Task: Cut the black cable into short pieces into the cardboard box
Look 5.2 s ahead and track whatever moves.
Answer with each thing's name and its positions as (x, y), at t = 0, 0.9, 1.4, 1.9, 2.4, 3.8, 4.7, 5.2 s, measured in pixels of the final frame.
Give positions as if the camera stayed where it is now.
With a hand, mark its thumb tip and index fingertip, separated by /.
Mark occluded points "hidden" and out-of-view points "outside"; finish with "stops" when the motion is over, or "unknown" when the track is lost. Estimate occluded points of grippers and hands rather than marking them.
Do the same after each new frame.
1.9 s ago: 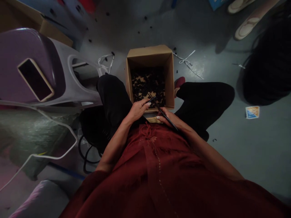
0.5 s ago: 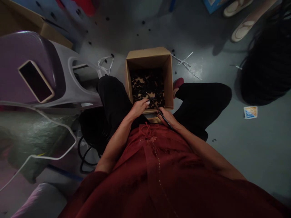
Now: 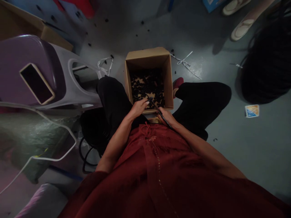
black-handled scissors: (158, 110) (163, 102) (165, 94) (167, 92) (163, 98) (160, 108) (159, 110) (158, 108)
long black cable: (150, 101) (153, 106) (151, 105) (155, 102) (150, 94) (152, 98) stops
left hand: (148, 102)/(149, 107) (154, 111)/(153, 98) (148, 110)/(153, 104) (152, 103)/(156, 103) (149, 95)/(150, 98) (151, 99)/(150, 105) (151, 99)/(146, 105) (150, 98)/(147, 104)
right hand: (159, 116)/(157, 113) (155, 105)/(157, 102) (156, 100)/(159, 95) (159, 98)/(161, 93) (157, 101)/(160, 98) (157, 112)/(157, 110) (158, 114)/(158, 113) (158, 113)/(157, 112)

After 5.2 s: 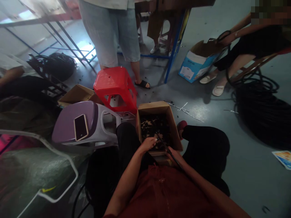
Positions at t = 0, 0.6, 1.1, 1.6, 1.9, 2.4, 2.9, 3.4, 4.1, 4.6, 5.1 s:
black-handled scissors: (166, 148) (169, 142) (166, 143) (168, 141) (167, 151) (165, 151) (164, 150) (165, 151) (165, 149) (168, 139) (166, 143)
long black cable: (158, 139) (159, 141) (159, 149) (158, 141) (153, 139) (154, 139) (156, 140) (156, 140) (157, 140) (160, 145) (151, 137)
left hand: (158, 139)/(156, 144) (160, 145)/(162, 143) (159, 156)/(160, 145) (154, 145)/(157, 141) (151, 140)/(153, 138) (153, 141)/(155, 139) (155, 142)/(157, 139) (155, 142)/(158, 140) (156, 143)/(158, 141) (159, 149)/(158, 139) (149, 141)/(149, 138)
right hand: (167, 153)/(166, 153) (165, 143)/(165, 143) (161, 146)/(162, 142) (163, 145)/(164, 141) (162, 155)/(162, 149) (160, 155)/(160, 148) (161, 154)/(160, 148) (164, 155)/(162, 152) (165, 153)/(165, 153) (163, 144)/(163, 139) (162, 148)/(163, 143)

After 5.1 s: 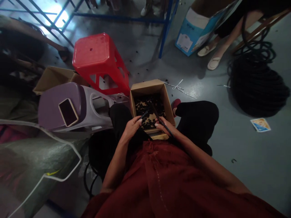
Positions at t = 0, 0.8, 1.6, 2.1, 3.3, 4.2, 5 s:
black-handled scissors: (159, 120) (159, 127) (158, 126) (157, 125) (158, 127) stops
long black cable: (144, 116) (146, 116) (147, 116) (147, 118) hidden (148, 120) (148, 118)
right hand: (155, 125)/(156, 121) (154, 131)/(153, 125) (153, 131)/(153, 125) (153, 130)/(153, 125) (159, 132)/(157, 131) (159, 131)/(158, 130) (157, 132)/(156, 128)

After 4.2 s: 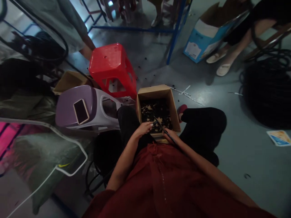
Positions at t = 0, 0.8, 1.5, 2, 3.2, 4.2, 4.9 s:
left hand: (154, 125)/(155, 125) (153, 122)/(153, 122) (154, 124)/(155, 121) (154, 123)/(155, 121) (155, 125)/(154, 127) (154, 126)/(154, 128) (157, 127)/(153, 131)
right hand: (164, 134)/(163, 134) (162, 135)/(161, 132) (159, 134)/(159, 129) (160, 134)/(157, 130) (162, 135)/(160, 133) stops

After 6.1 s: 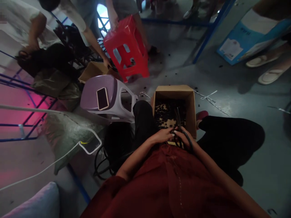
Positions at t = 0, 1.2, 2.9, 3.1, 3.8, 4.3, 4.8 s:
black-handled scissors: (180, 128) (181, 126) (198, 112) (202, 110) (198, 120) (189, 122) (184, 132)
long black cable: (173, 131) (173, 132) (121, 137) (129, 121) (157, 121) (155, 130) (165, 113)
left hand: (173, 135)/(176, 130) (174, 135)/(174, 138) unknown
right hand: (174, 131)/(175, 130) (175, 130)/(177, 126) (187, 114)/(190, 111) (192, 111)/(194, 108) (189, 121)/(191, 118) (181, 123)/(183, 120) (177, 134)/(178, 128)

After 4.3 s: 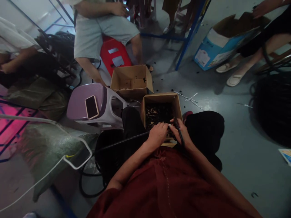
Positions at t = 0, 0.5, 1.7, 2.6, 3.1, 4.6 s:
black-handled scissors: (176, 123) (173, 133) (169, 134) (170, 135) (169, 134) (172, 133)
long black cable: (146, 134) (155, 117) (160, 123) (162, 125) (162, 126) (158, 118)
left hand: (168, 131)/(169, 127) (154, 119)/(154, 116) (161, 125)/(159, 124) (162, 127)/(161, 126) (163, 128)/(162, 127) (158, 121)/(158, 124)
right hand: (169, 125)/(171, 122) (167, 135)/(168, 130) (164, 138)/(165, 129) (167, 136)/(165, 132) (168, 137)/(167, 135) (166, 135)/(168, 129)

